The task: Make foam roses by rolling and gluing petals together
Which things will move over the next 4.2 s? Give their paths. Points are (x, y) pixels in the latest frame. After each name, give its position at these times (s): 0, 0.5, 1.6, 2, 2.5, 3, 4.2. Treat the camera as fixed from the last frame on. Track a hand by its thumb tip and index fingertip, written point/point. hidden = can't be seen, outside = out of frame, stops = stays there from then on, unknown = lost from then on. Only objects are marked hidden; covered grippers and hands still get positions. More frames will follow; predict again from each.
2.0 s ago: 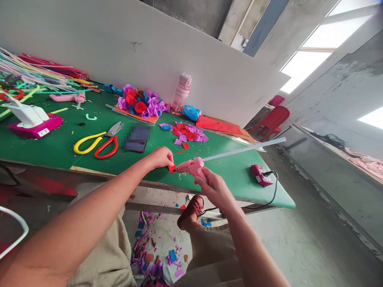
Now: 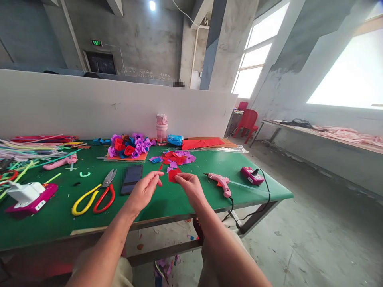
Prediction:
thin wire stem with red tip: (159, 172) hidden (165, 187) (165, 187) (165, 188) (163, 188) (164, 203)
red foam petal: (173, 175) (170, 176) (171, 176) (170, 177) (170, 177) (167, 175) (164, 182)
left hand: (161, 177)/(164, 176) (169, 184)/(165, 189) (170, 185)/(168, 188) (171, 186)/(168, 190) (171, 187)/(168, 191) (168, 186)/(166, 190) (161, 184)/(161, 187)
right hand: (175, 176)/(172, 180) (172, 175)/(169, 179) (175, 175)/(172, 176) (173, 175)/(169, 178) (173, 175)/(168, 177) (165, 183)/(165, 176) (163, 191)/(162, 183)

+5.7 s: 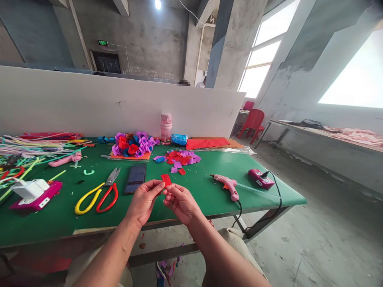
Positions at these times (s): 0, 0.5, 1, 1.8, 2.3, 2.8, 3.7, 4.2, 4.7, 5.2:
thin wire stem with red tip: (169, 199) (165, 198) (166, 201) (163, 199) (163, 198) (161, 198) (164, 195) (160, 193) (159, 196) (158, 197)
red foam petal: (166, 180) (163, 178) (164, 179) (159, 178) (161, 178) (159, 178) (162, 176) (157, 176) stops
left hand: (167, 184)/(166, 186) (161, 181)/(161, 186) (164, 184)/(163, 187) (164, 183)/(159, 188) (161, 182)/(164, 185) (163, 184)/(158, 189) (156, 180)/(163, 182) (156, 180)/(161, 185) (161, 184)/(162, 187) (160, 186)/(161, 189)
right hand: (168, 186)/(168, 189) (164, 189)/(164, 194) (164, 192)/(163, 195) (163, 193)/(161, 197) (163, 193)/(163, 196) (162, 194)/(161, 198) (164, 192)/(163, 198) (161, 195)/(159, 200) (162, 193)/(156, 201) (159, 196)/(158, 205)

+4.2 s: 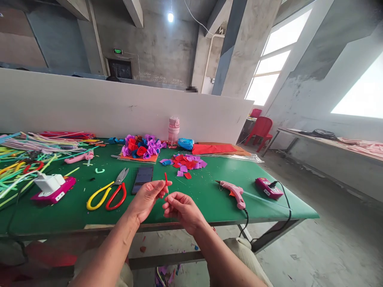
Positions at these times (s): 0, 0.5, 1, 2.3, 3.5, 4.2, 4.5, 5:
thin wire stem with red tip: (168, 195) (168, 197) (166, 198) (167, 191) (173, 172) stops
red foam petal: (166, 178) (166, 179) (165, 180) (170, 179) (173, 165) (169, 166) (172, 167) (173, 166)
left hand: (165, 182)/(170, 187) (170, 186)/(170, 189) (169, 188)/(169, 191) (172, 192)/(171, 197) (176, 173)/(174, 175) (171, 174)/(170, 177) (173, 175)/(172, 177) (174, 175)/(173, 178)
right hand: (170, 197)/(167, 202) (170, 194)/(164, 202) (167, 198)/(165, 206) (173, 191)/(172, 195) (198, 169)/(195, 171) (187, 163)/(185, 164) (183, 170)/(180, 171) (179, 167)/(178, 165)

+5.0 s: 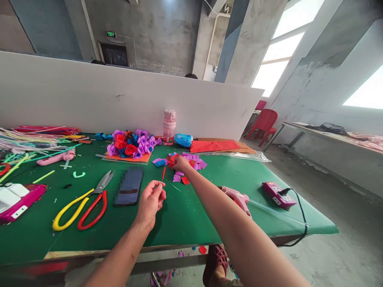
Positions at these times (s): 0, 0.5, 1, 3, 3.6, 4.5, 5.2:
pink hot glue gun: (238, 197) (238, 197) (238, 197) (237, 194) (242, 192) (199, 219) (195, 220)
thin wire stem with red tip: (162, 182) (163, 181) hidden hidden (182, 201) stops
red foam petal: (164, 172) (165, 171) hidden hidden (188, 195) (189, 197) (190, 199)
red foam petal: (172, 162) (180, 180) (181, 199) hidden (178, 221) (177, 224) (177, 225)
left hand: (165, 185)/(164, 186) (170, 186)/(168, 189) (180, 199)/(177, 203) unknown
right hand: (174, 169)/(173, 166) (176, 185)/(176, 182) (183, 205)/(186, 203) (233, 202)/(234, 208) (246, 208)/(243, 207) (205, 233)/(206, 239) (201, 234)/(206, 240)

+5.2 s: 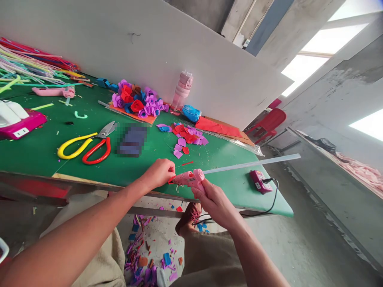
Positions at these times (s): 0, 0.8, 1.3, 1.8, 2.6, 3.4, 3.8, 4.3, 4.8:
pink hot glue gun: (191, 179) (193, 178) (196, 177) (199, 177) (199, 177) (228, 173) stops
thin wire stem with red tip: (181, 165) (181, 166) (182, 166) (181, 165) (182, 165) hidden hidden (174, 150) (175, 157)
red foam petal: (188, 163) (187, 163) (188, 163) (188, 163) (188, 163) hidden hidden (180, 142) hidden
red foam petal: (172, 181) (172, 180) (172, 180) (172, 180) (173, 180) (177, 169) (179, 162) (185, 149) (185, 151)
left hand: (172, 175)/(173, 178) (172, 175)/(173, 179) (171, 174)/(173, 178) (171, 174)/(173, 179) (171, 175)/(173, 179) (183, 163)/(178, 167) (178, 156)/(176, 161) (172, 155)/(169, 162) (178, 162)/(175, 164)
right hand: (195, 188)/(197, 194) (196, 187)/(200, 195) (200, 186)/(204, 194) (205, 185)/(197, 185) (201, 185)/(203, 192) (206, 164)/(201, 167) (179, 161)/(174, 166) (187, 148)/(179, 153) (187, 150)/(180, 154)

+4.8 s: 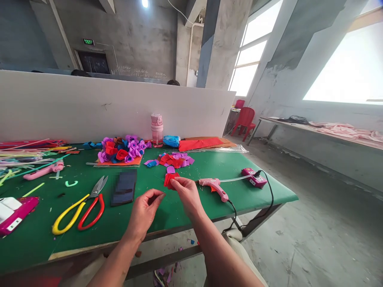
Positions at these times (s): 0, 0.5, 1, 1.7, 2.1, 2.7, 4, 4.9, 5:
thin wire stem with red tip: (163, 191) (164, 192) (164, 193) (163, 195) (162, 196) (159, 204) (160, 217) stops
red foam petal: (170, 181) (171, 181) (169, 182) (168, 183) (166, 182) (159, 189) (160, 192) (156, 190) (156, 190)
left hand: (166, 194)/(166, 196) (168, 195)/(166, 198) (168, 195)/(166, 199) (168, 197)/(166, 200) (168, 196)/(166, 200) (159, 194)/(161, 194) (157, 196)/(158, 198) stops
right hand: (171, 180)/(167, 186) (172, 179)/(168, 184) (171, 180)/(166, 184) (169, 182)/(166, 184) (161, 190)/(165, 182) (157, 201)/(158, 187) (157, 204)/(157, 193) (155, 205)/(157, 196) (155, 205)/(157, 196)

